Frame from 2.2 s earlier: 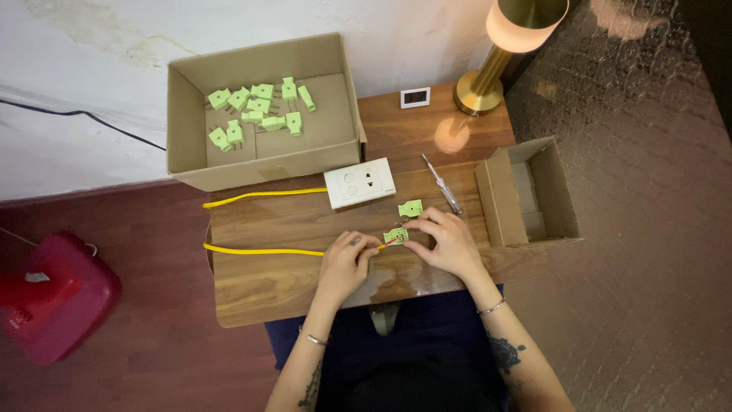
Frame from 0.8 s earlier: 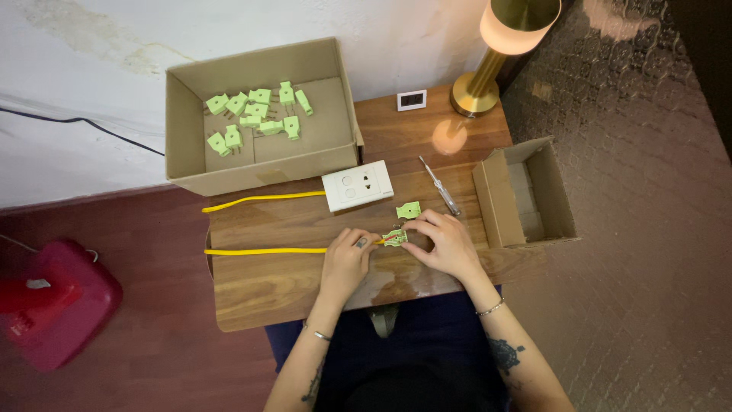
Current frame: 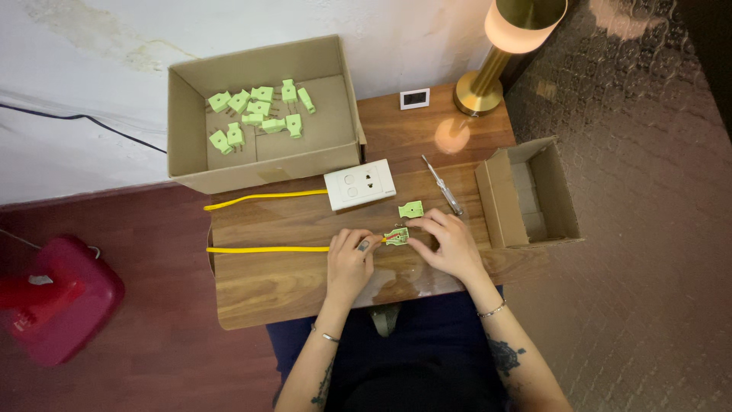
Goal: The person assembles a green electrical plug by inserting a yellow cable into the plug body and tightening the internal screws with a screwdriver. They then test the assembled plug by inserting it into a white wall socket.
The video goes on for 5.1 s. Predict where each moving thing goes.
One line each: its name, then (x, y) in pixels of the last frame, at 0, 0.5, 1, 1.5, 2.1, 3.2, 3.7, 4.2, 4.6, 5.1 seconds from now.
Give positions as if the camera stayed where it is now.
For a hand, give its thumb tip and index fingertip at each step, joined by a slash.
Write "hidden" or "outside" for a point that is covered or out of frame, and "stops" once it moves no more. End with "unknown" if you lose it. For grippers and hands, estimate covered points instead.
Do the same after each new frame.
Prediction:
right hand: (409, 241)/(406, 227) (417, 233)/(415, 226) (420, 230)/(418, 227) (414, 236)/(413, 236) (416, 238)/(412, 240) (416, 229)/(413, 225) (417, 224)/(414, 221) (416, 226)/(414, 225) stops

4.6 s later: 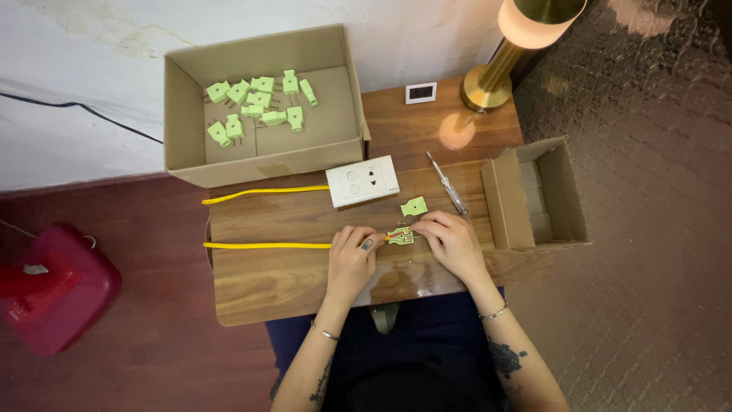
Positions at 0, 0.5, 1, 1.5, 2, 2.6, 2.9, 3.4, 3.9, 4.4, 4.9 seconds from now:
right hand: (419, 229)/(414, 230) (422, 230)/(415, 233) (427, 231)/(415, 234) (412, 236)/(411, 234) (410, 236)/(410, 233) (410, 238)/(410, 234) (411, 238)/(410, 232) (411, 238)/(410, 232) (411, 238)/(410, 233) (423, 221)/(411, 206) (432, 215)/(426, 204)

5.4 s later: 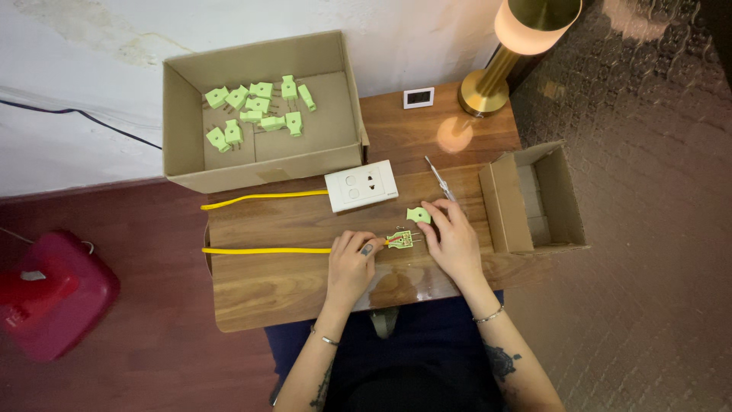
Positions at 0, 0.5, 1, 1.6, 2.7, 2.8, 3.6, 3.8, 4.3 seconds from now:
green plug cover: (419, 215) (416, 220) (404, 241) stops
left hand: (381, 245)/(383, 245) (381, 245)/(383, 244) (384, 247)/(386, 245) (384, 248)/(386, 246) (404, 249)/(401, 242) (403, 250)/(403, 246) (400, 253)/(402, 251) (394, 244)/(399, 241) (395, 233)/(396, 229)
right hand: (421, 224)/(423, 206) (417, 230)/(419, 211) (405, 251)/(405, 233) (404, 252)/(403, 234) (409, 247)/(409, 240) (412, 244)/(411, 242) (406, 250)/(407, 237) stops

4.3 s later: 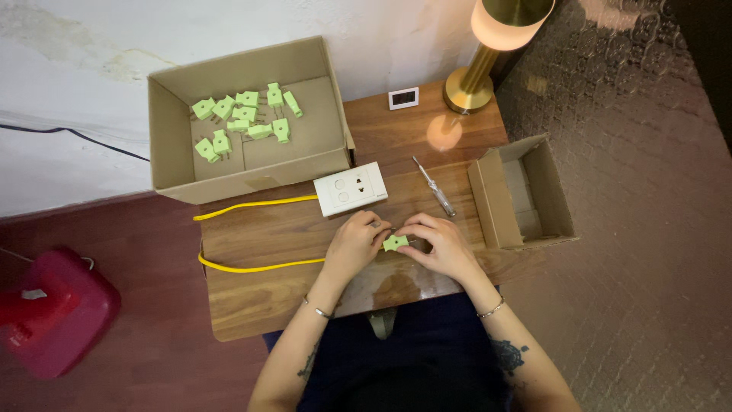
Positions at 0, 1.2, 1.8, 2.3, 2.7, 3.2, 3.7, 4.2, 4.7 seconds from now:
green plug body: (396, 243) (399, 240) (401, 239) (399, 239) (400, 239) (399, 240) (395, 236) (388, 218) (388, 217)
green plug cover: (396, 244) (399, 242) (401, 240) (399, 239) (400, 240) (399, 241) (396, 236) (388, 217) (388, 216)
left hand: (386, 233)/(388, 229) (393, 249)/(391, 242) (394, 247)/(394, 241) (391, 253)/(391, 246) (390, 254)/(393, 246) (386, 250)/(393, 246) (390, 250)/(392, 234) (387, 227)/(386, 219) (388, 226)/(385, 218)
right hand: (399, 249)/(398, 236) (399, 249)/(399, 235) (398, 248)/(398, 233) (398, 248)/(398, 233) (398, 247)/(398, 234) (400, 250)/(398, 231) (408, 238)/(405, 216) (401, 234)/(398, 227) (399, 232)/(398, 229)

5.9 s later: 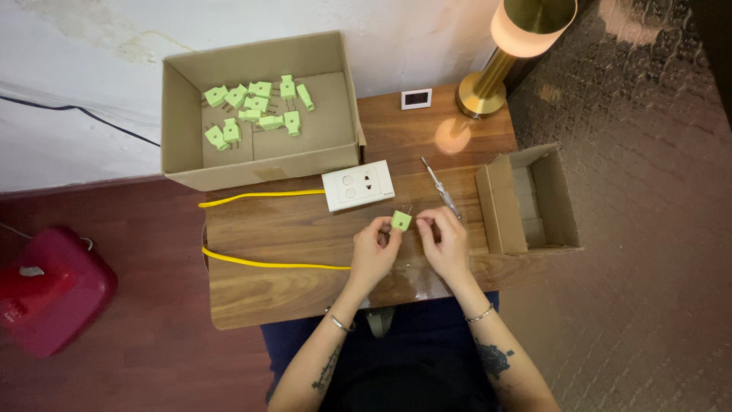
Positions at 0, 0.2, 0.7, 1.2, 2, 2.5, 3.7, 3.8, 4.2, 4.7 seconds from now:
clear-handled screwdriver: (441, 189) (441, 189) (439, 193) (441, 231) (430, 242) (430, 240) stops
right hand: (417, 220)/(416, 218) (430, 216)/(427, 206) (439, 204)/(447, 200) (444, 242)/(445, 234) (442, 254)/(433, 250) (442, 253)/(432, 249) (437, 250)/(440, 247) (436, 250)/(439, 248) (437, 241)/(441, 229) (441, 248)/(439, 232)

